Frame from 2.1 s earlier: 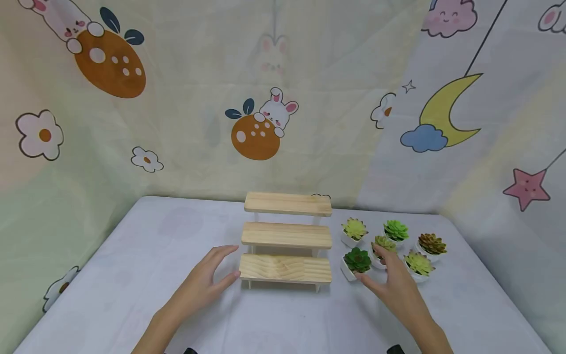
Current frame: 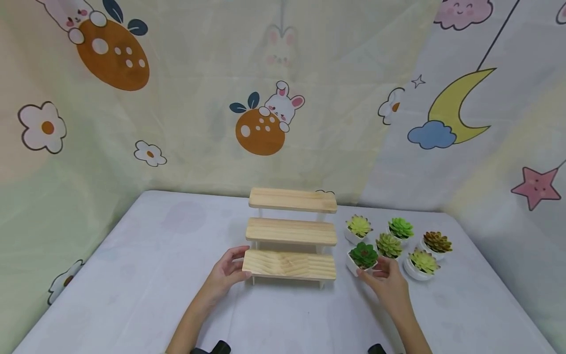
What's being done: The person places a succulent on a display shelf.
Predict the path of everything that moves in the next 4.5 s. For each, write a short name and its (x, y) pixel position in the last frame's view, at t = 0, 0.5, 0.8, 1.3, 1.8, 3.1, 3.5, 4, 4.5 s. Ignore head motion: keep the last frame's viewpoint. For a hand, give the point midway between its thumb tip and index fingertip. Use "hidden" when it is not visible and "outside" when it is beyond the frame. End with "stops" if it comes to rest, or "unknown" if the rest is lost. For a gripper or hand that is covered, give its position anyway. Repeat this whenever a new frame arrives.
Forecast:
dark green succulent in square white pot: (363, 259) (365, 255) (364, 252) (356, 251) (342, 247) (283, 254) (280, 254) (277, 254) (274, 254)
right hand: (372, 265) (374, 261) (374, 258) (366, 258) (352, 252) (292, 257) (289, 257) (286, 256) (284, 256)

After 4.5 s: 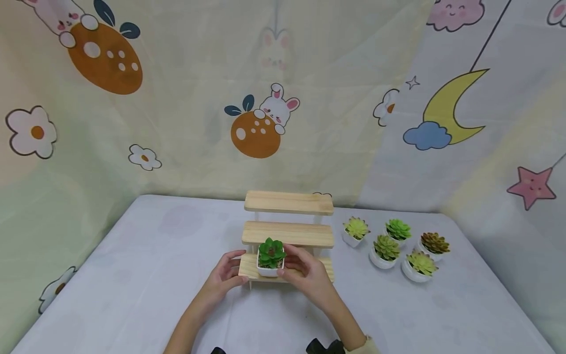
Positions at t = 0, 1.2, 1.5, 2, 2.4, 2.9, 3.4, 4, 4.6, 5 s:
olive green succulent in round white pot: (385, 252) (385, 252) (385, 252) (385, 252) (385, 252) (385, 252) (386, 251) (377, 250) (372, 250) (371, 250)
right hand: (281, 259) (304, 253) (327, 245) (363, 237) (388, 236) (396, 242) (392, 244) (388, 247) (378, 253) (375, 255)

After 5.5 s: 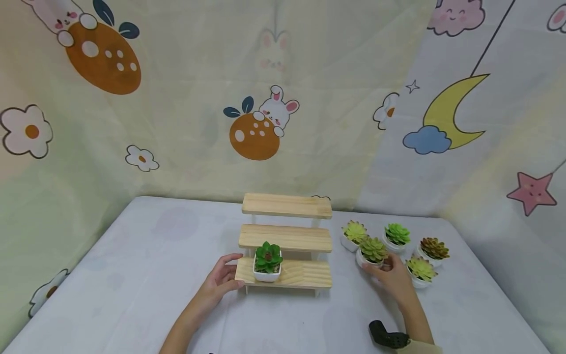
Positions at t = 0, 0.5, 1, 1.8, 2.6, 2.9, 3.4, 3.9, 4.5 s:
olive green succulent in round white pot: (372, 254) (376, 244) (366, 238) (330, 251) (307, 263) (303, 264) stops
right hand: (376, 259) (379, 251) (368, 246) (335, 256) (312, 269) (307, 270) (307, 270) (307, 270) (343, 258)

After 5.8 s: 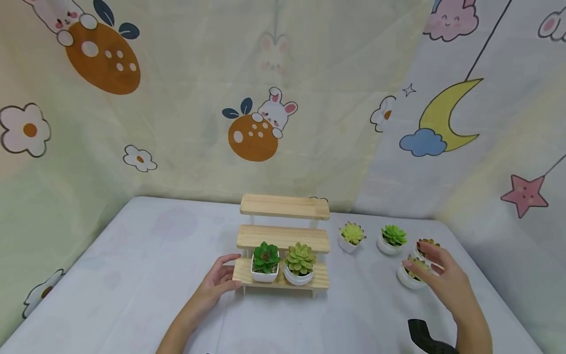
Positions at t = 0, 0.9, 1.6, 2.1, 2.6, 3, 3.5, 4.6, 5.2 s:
pale green succulent in round white pot: (414, 272) (414, 272) (414, 274) (414, 273) (411, 270) (400, 262) (382, 245) (307, 227) (276, 225)
right hand: (418, 253) (426, 267) (422, 276) (423, 276) (419, 274) (409, 264) (387, 250) (311, 230) (280, 229)

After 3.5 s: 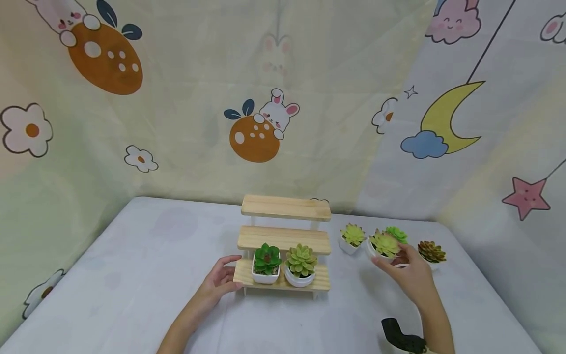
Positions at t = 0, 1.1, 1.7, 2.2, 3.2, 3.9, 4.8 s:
pale green succulent in round white pot: (383, 247) (308, 228) (277, 226) (274, 228) stops
right hand: (388, 252) (312, 232) (281, 231) (278, 231) (290, 230) (337, 223) (366, 234)

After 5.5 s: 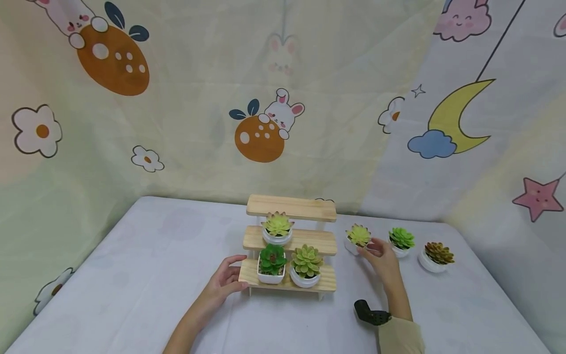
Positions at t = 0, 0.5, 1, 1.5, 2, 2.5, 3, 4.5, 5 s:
pale green succulent in square white pot: (357, 239) (357, 239) (357, 239) (360, 234) (367, 226) (363, 216) (347, 217) (304, 225) (304, 227)
right hand: (369, 244) (368, 245) (368, 245) (370, 238) (376, 229) (373, 223) (361, 224) (315, 229) (313, 231)

